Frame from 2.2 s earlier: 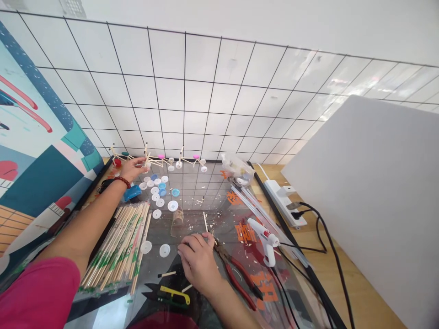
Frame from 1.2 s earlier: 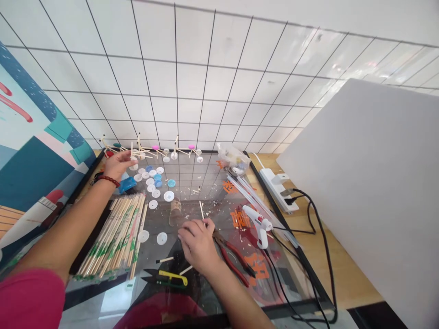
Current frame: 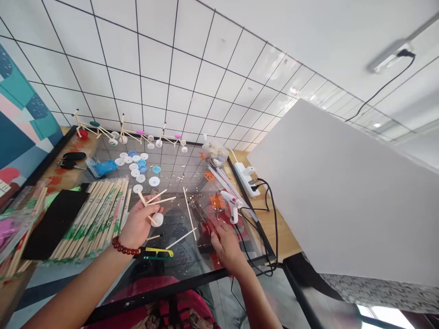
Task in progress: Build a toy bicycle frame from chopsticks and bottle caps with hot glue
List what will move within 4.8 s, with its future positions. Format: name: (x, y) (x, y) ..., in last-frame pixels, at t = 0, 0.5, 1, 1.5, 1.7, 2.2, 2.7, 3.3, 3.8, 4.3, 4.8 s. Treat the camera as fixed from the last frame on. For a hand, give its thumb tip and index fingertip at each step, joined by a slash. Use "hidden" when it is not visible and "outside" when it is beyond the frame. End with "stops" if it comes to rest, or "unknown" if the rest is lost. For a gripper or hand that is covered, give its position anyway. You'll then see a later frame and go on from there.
chopstick bicycle frame with white cap wheel: (152, 205) (151, 213) (151, 216) (150, 215) (150, 215) (152, 216) (153, 218) (155, 218) (157, 218) stops
red-handled pliers: (204, 219) (186, 218) (180, 220) (181, 221) (181, 223) (181, 223) (183, 225) stops
left hand: (161, 205)/(157, 201) (165, 210)/(163, 205) (164, 213)/(164, 208) (163, 212)/(165, 208) (163, 212)/(165, 209) (162, 215)/(167, 213) (163, 217)/(168, 216) (164, 217)/(170, 216) stops
right hand: (210, 233)/(212, 240) (186, 244)/(181, 235) (180, 244)/(175, 237) (178, 245)/(180, 248) (179, 244)/(183, 248) (181, 245)/(182, 249) (183, 244)/(184, 250) (181, 245)/(185, 248) (184, 247)/(189, 231) (187, 256)/(188, 243) (185, 255)/(187, 240)

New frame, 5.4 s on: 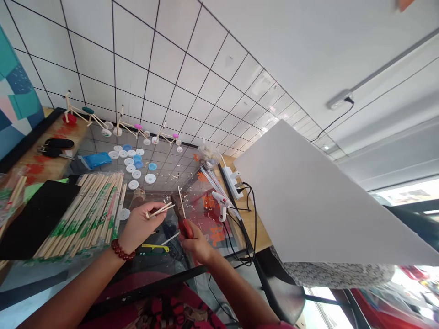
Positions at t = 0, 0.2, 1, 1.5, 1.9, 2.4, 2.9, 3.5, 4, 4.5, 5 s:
chopstick bicycle frame with white cap wheel: (157, 211) (161, 202) (163, 189) (162, 192) (152, 191) (157, 201) (160, 203) (162, 204) (162, 211) stops
red-handled pliers: (182, 220) (184, 210) (184, 206) (188, 210) (196, 219) (197, 222) (217, 233) (217, 233) (217, 233) (199, 221) (193, 223)
left hand: (167, 211)/(167, 207) (163, 210)/(153, 189) (200, 222)/(190, 216) (166, 199)/(163, 186) (158, 195)/(154, 190) (160, 202)/(160, 195) (163, 204)/(162, 197) (164, 204)/(164, 198) (169, 210)/(164, 207) stops
right hand: (180, 244)/(178, 230) (181, 235)/(180, 221) (178, 218)/(180, 215) (183, 236)/(182, 220) (196, 232)/(201, 213) (195, 234)/(203, 219) (187, 216)/(184, 211) (185, 215)/(182, 218) (189, 211)/(186, 214) (200, 235)/(202, 240) (192, 251)/(190, 243)

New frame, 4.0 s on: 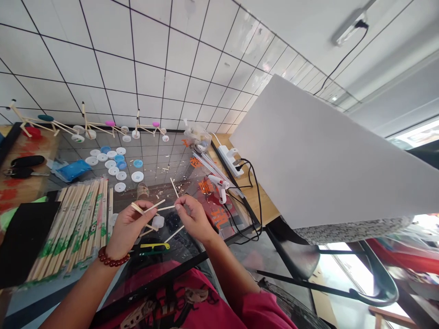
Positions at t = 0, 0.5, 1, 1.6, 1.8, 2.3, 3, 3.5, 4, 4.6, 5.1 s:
red-handled pliers: (211, 222) (197, 211) (185, 217) (184, 219) (184, 219) (186, 221) (185, 221) (183, 221) (185, 223) (183, 222) (195, 218)
left hand: (157, 209)/(153, 206) (153, 207)/(149, 208) (156, 207)/(150, 209) (159, 207)/(153, 211) (159, 208)/(153, 211) (161, 210)/(154, 213) (162, 209)/(155, 213) (161, 214)/(158, 211) (163, 215)/(157, 212) (160, 215)/(154, 217) (155, 211)/(148, 213)
right hand: (180, 205)/(177, 208) (202, 224)/(205, 228) (187, 246)/(186, 237) (188, 250)/(188, 241) (188, 250)/(189, 243) (188, 250)/(189, 243) (181, 244)/(185, 241) (186, 243)/(184, 240) (193, 256)/(187, 244) (190, 259)/(181, 241) (200, 250)/(195, 245)

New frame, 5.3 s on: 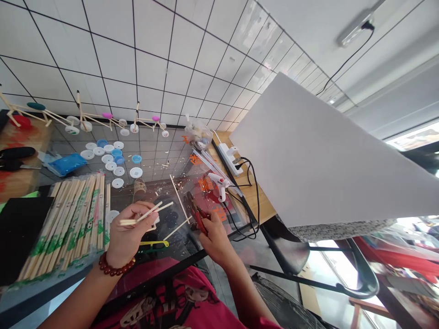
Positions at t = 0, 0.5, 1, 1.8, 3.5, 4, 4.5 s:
chopstick bicycle frame with white cap wheel: (142, 218) (143, 205) (150, 207) (156, 202) (131, 189) stops
red-handled pliers: (197, 214) (201, 209) (216, 224) stops
white hot glue gun: (220, 184) (220, 184) (220, 184) (220, 184) (220, 184) (221, 185) (227, 172)
left hand: (157, 214)/(149, 216) (153, 205)/(149, 205) (161, 209)/(155, 200) (161, 216)/(157, 192) (143, 200)/(130, 184) unknown
right hand: (204, 235)/(196, 231) (206, 225)/(204, 216) (167, 203)/(163, 202) (179, 199)/(176, 196) (157, 231)/(156, 228) (219, 200)/(222, 197) (223, 183)/(223, 184)

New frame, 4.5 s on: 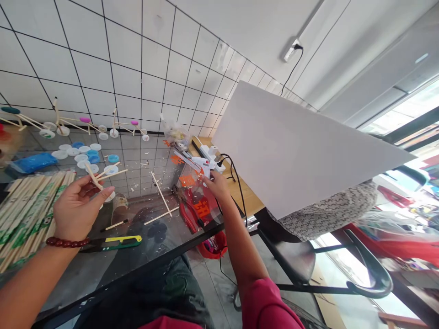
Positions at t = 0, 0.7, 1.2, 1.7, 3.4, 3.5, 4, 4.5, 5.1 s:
chopstick bicycle frame with white cap wheel: (100, 179) (51, 170) (23, 169) (95, 176) (107, 190) (106, 190) (128, 192) (143, 189) (115, 178)
white hot glue gun: (206, 166) (195, 175) (195, 175) (195, 175) hidden (193, 171) (185, 165) (179, 166) (173, 162)
left hand: (115, 188)/(102, 176) (78, 176)/(57, 170) (51, 168)/(21, 161) (110, 186)/(96, 175) (92, 176)/(99, 177) (101, 180)/(102, 178) (121, 186)/(112, 177) (142, 199)/(143, 187) (113, 179)/(114, 182)
right hand: (202, 176)/(204, 178) (172, 206)/(169, 207) unknown

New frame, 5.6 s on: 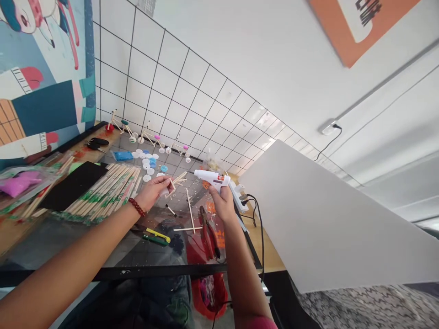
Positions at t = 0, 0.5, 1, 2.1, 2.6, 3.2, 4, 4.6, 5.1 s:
white hot glue gun: (214, 179) (212, 178) (212, 178) (213, 178) (213, 178) (208, 174) stops
right hand: (210, 185)/(208, 180) (209, 184)/(207, 180) (209, 185)/(207, 178) (209, 184)/(208, 178) (209, 184)/(209, 178) (205, 183)/(204, 176) (203, 180)/(203, 175) (205, 181)/(205, 176) (207, 182)/(206, 175)

